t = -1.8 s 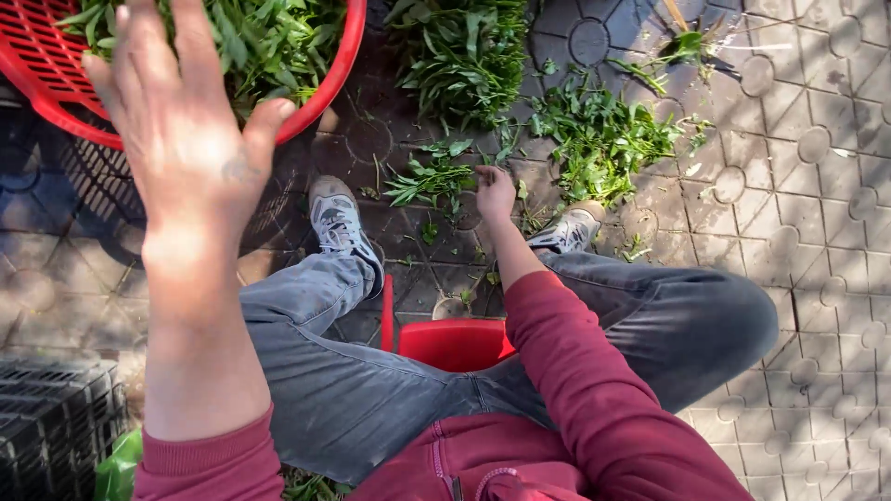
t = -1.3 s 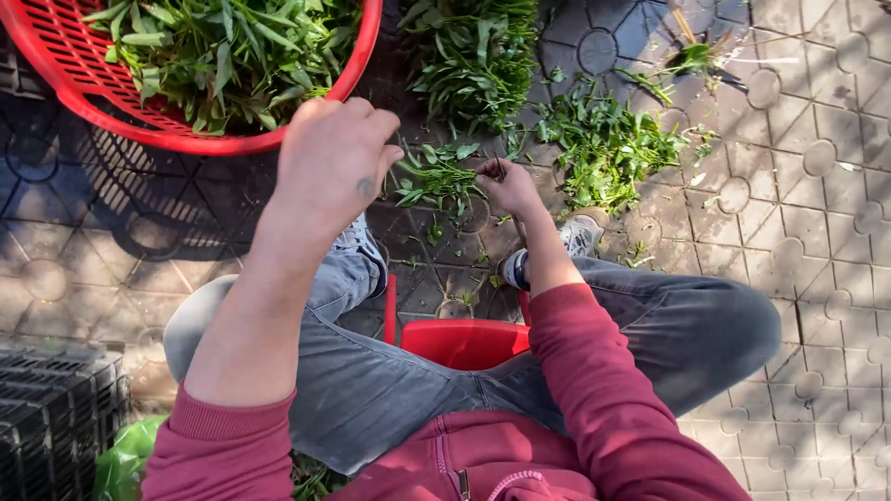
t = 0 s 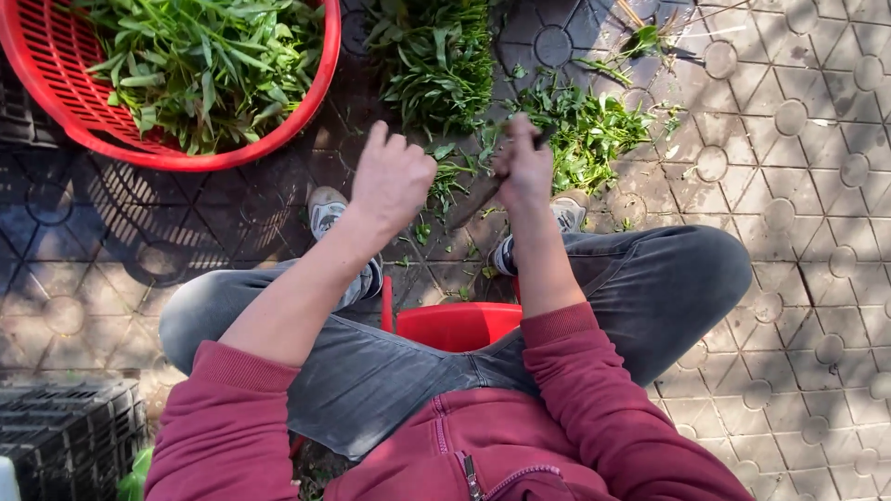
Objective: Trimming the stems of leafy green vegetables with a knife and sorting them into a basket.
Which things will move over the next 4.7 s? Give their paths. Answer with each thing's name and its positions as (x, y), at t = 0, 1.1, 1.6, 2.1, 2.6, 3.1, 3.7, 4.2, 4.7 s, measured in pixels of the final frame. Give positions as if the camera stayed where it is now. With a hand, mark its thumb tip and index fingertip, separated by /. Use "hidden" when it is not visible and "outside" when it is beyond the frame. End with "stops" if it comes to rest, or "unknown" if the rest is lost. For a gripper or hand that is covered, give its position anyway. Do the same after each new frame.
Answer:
dark-handled knife: (494, 185) (475, 228) (482, 201) (503, 189) (501, 196) (488, 207) (500, 192) (459, 173) (481, 182)
leafy green sprig: hidden hidden (436, 175) (452, 158) (456, 149) (440, 146) hidden hidden hidden
left hand: (424, 170)/(421, 171) (320, 126)/(271, 64) (360, 144)/(346, 92) (428, 166)/(442, 139) (436, 148)/(432, 141) (418, 152)/(417, 159) (215, 47)/(175, 7) (301, 89)/(266, 44) (426, 154)/(416, 142)
right hand: (520, 112)/(516, 132) (458, 169)/(465, 177) (455, 177)/(461, 173) (471, 167)/(476, 156) (489, 135)/(492, 137) (494, 129)/(463, 137) (492, 145)/(495, 154) (416, 182)/(411, 178) (434, 163)/(432, 157)

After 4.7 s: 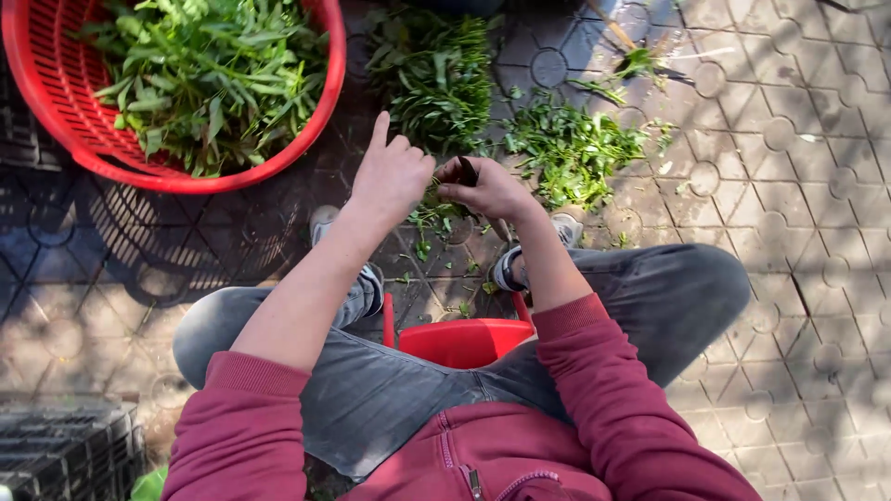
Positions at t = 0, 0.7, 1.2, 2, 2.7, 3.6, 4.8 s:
dark-handled knife: (484, 202) (465, 228) (517, 201) (436, 210) (498, 190) (477, 224) (481, 212)
leafy green sprig: (434, 186) (440, 177) (373, 130) hidden hidden hidden hidden
leafy green sprig: hidden hidden hidden (419, 212) (348, 88) hidden hidden
left hand: (430, 176)/(420, 164) (419, 177)/(427, 182) (354, 132)/(351, 128) (347, 152)/(326, 98) (337, 99)/(334, 102) (375, 180)/(366, 125) (239, 118)/(174, 72)
right hand: (438, 185)/(435, 178) (471, 159)/(464, 161) (598, 155)/(568, 171) (427, 221)/(435, 212) (513, 137)/(480, 121) (465, 209)/(470, 208) (481, 209)/(486, 205)

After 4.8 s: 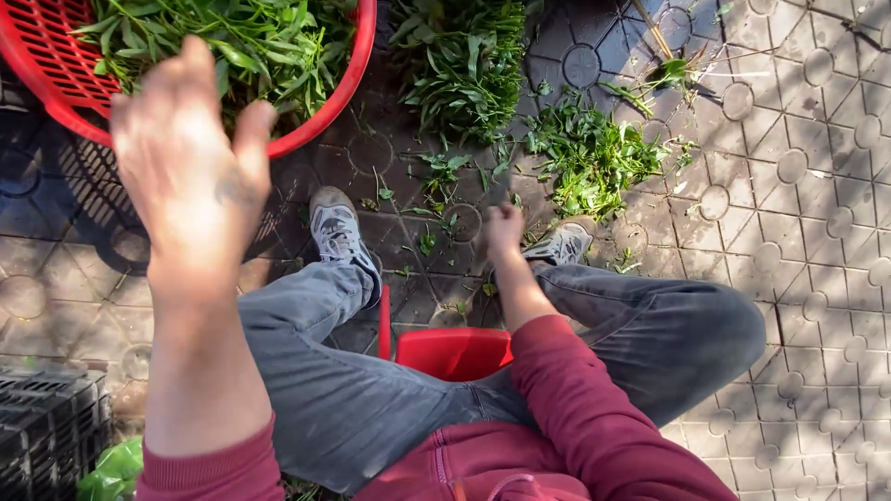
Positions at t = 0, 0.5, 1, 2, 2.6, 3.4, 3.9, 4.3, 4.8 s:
dark-handled knife: (493, 212) (524, 218) (516, 159) (504, 211) (475, 165) (492, 237) (488, 235) (481, 220) (470, 232)
handful of leaf scraps: (443, 174) (562, 155) hidden hidden hidden hidden hidden hidden hidden
bunch of leafy greens: hidden (468, 94) (468, 94) (468, 94) (437, 147) (461, 146) stops
broad-leaved green sprig: hidden hidden hidden hidden hidden (454, 159) (458, 219) (407, 184) hidden
leafy green sprig: hidden hidden hidden hidden hidden hidden hidden (450, 246) (438, 224)
left hand: (265, 105)/(193, 42) (374, 211)/(362, 147) (393, 220)/(389, 161) (384, 218)/(381, 167) (400, 221)/(398, 172) (450, 162)/(443, 164) (472, 170)/(481, 173) (400, 119)/(412, 126) (301, 93)/(278, 33)
right hand: (494, 209)/(499, 205) (547, 187)/(551, 188) (535, 103)/(524, 123) (502, 196)/(500, 198) (470, 181)/(480, 171) (486, 173)/(480, 159) (520, 178)/(457, 177) (472, 178)/(447, 169) (467, 235)/(469, 224)

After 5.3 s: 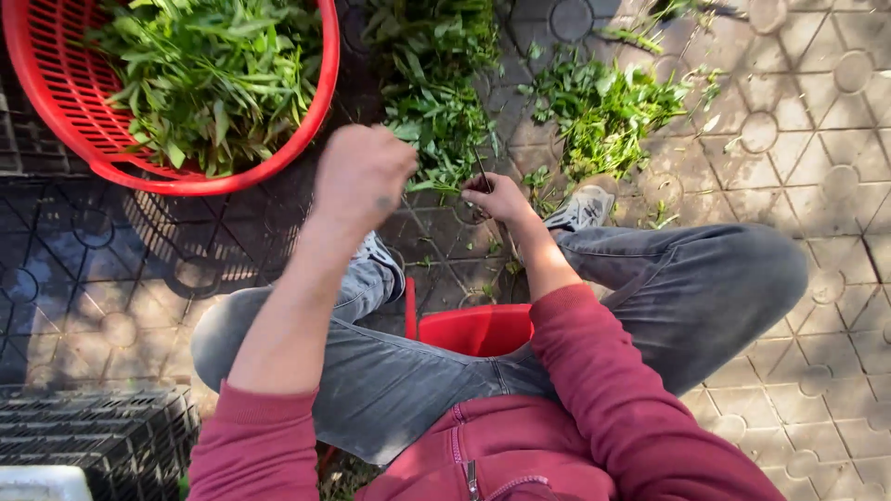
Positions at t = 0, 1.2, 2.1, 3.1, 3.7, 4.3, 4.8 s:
dark-handled knife: (496, 212) (521, 195) (502, 169) (533, 173) (490, 187) (512, 175) (486, 183)
left hand: (412, 164)/(407, 166) (232, 105)/(164, 82) (463, 149)/(455, 135) (449, 164)/(449, 166) (307, 155)/(274, 100) (446, 164)/(441, 135) (430, 148)/(416, 155)
right hand: (463, 192)/(468, 186) (514, 163)/(514, 165) (468, 139)/(470, 131) (593, 103)/(565, 114) (476, 177)/(483, 171) (474, 160)/(477, 157) (486, 127)/(467, 123)

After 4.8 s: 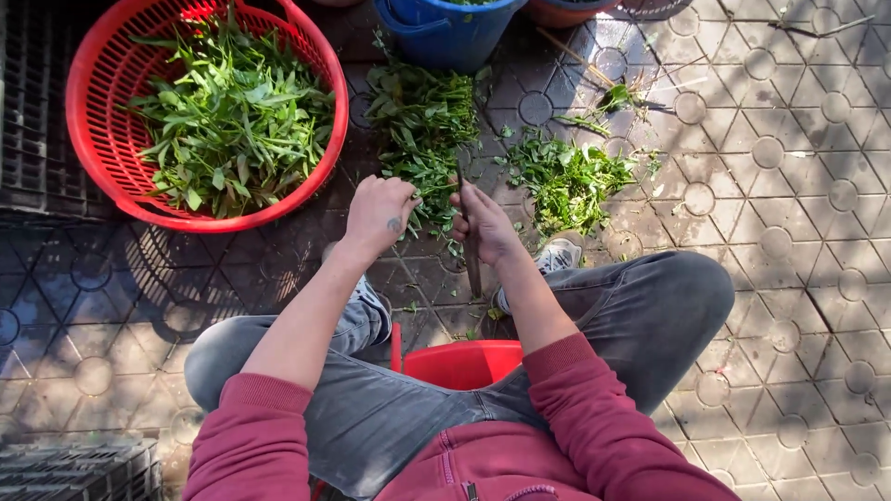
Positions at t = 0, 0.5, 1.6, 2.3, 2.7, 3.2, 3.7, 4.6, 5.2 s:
dark-handled knife: (468, 230) (506, 220) (488, 193) (462, 173) (478, 207) (487, 238) (477, 214) (454, 250) (447, 235)
bunch of leafy greens: (422, 174) (422, 174) (422, 174) (410, 180) (417, 219) stops
leafy green sprig: hidden hidden hidden hidden hidden hidden hidden (426, 196) (398, 157)
left hand: (419, 200)/(406, 206) (259, 151)/(214, 136) (405, 194)/(402, 190) (335, 193)/(314, 144) (355, 201)/(345, 154) (349, 217)/(337, 168) (362, 212)/(348, 162) (402, 198)/(407, 203) (370, 161)/(366, 161)
right hand: (467, 181)/(451, 180) (504, 197)/(505, 202) (458, 186)/(456, 179) (443, 173)/(450, 178) (460, 210)/(466, 189) (472, 210)/(468, 210) (459, 196)/(458, 193) (417, 218)/(423, 207) (431, 184)/(420, 198)

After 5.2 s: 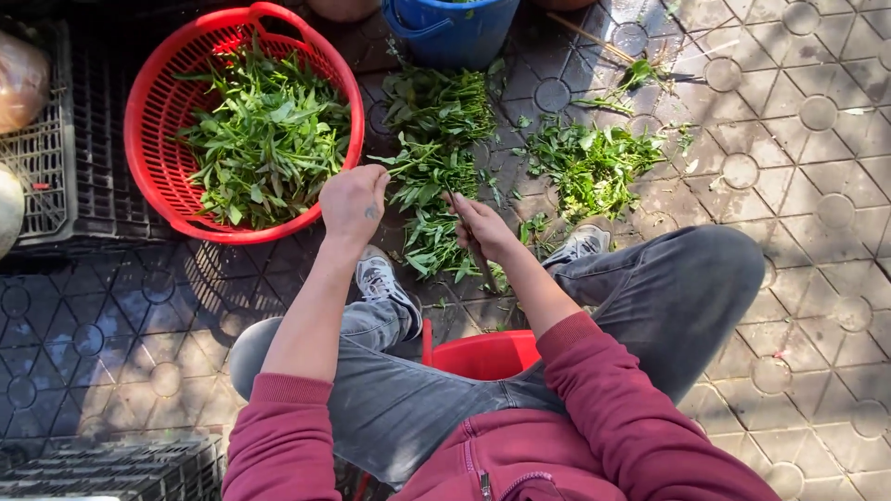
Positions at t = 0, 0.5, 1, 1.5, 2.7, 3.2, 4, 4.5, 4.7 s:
dark-handled knife: (472, 241) (499, 228) (497, 244) (490, 246) (515, 266) (501, 235) (499, 251) (499, 217) (501, 207)
leafy green sprig: (418, 170) (494, 159) (475, 232) (438, 187) hidden hidden hidden hidden hidden
long-stemmed green sprig: hidden hidden hidden hidden (481, 271) (459, 209) (474, 206) (466, 199) hidden
left hand: (390, 176)/(387, 176) (425, 204)/(419, 203) (469, 229)/(476, 219) (432, 194)/(422, 199) (363, 163)/(337, 163) (446, 205)/(453, 197) (474, 209)/(470, 211) (465, 201)/(463, 183) (458, 216)/(454, 196)
right hand: (452, 193)/(444, 207) (478, 175)/(479, 180) (483, 266)/(470, 258) (459, 195)/(457, 170) (489, 264)/(480, 272) (472, 217)/(462, 205) (485, 185)/(483, 185) (465, 212)/(467, 195) (489, 197)/(490, 185)

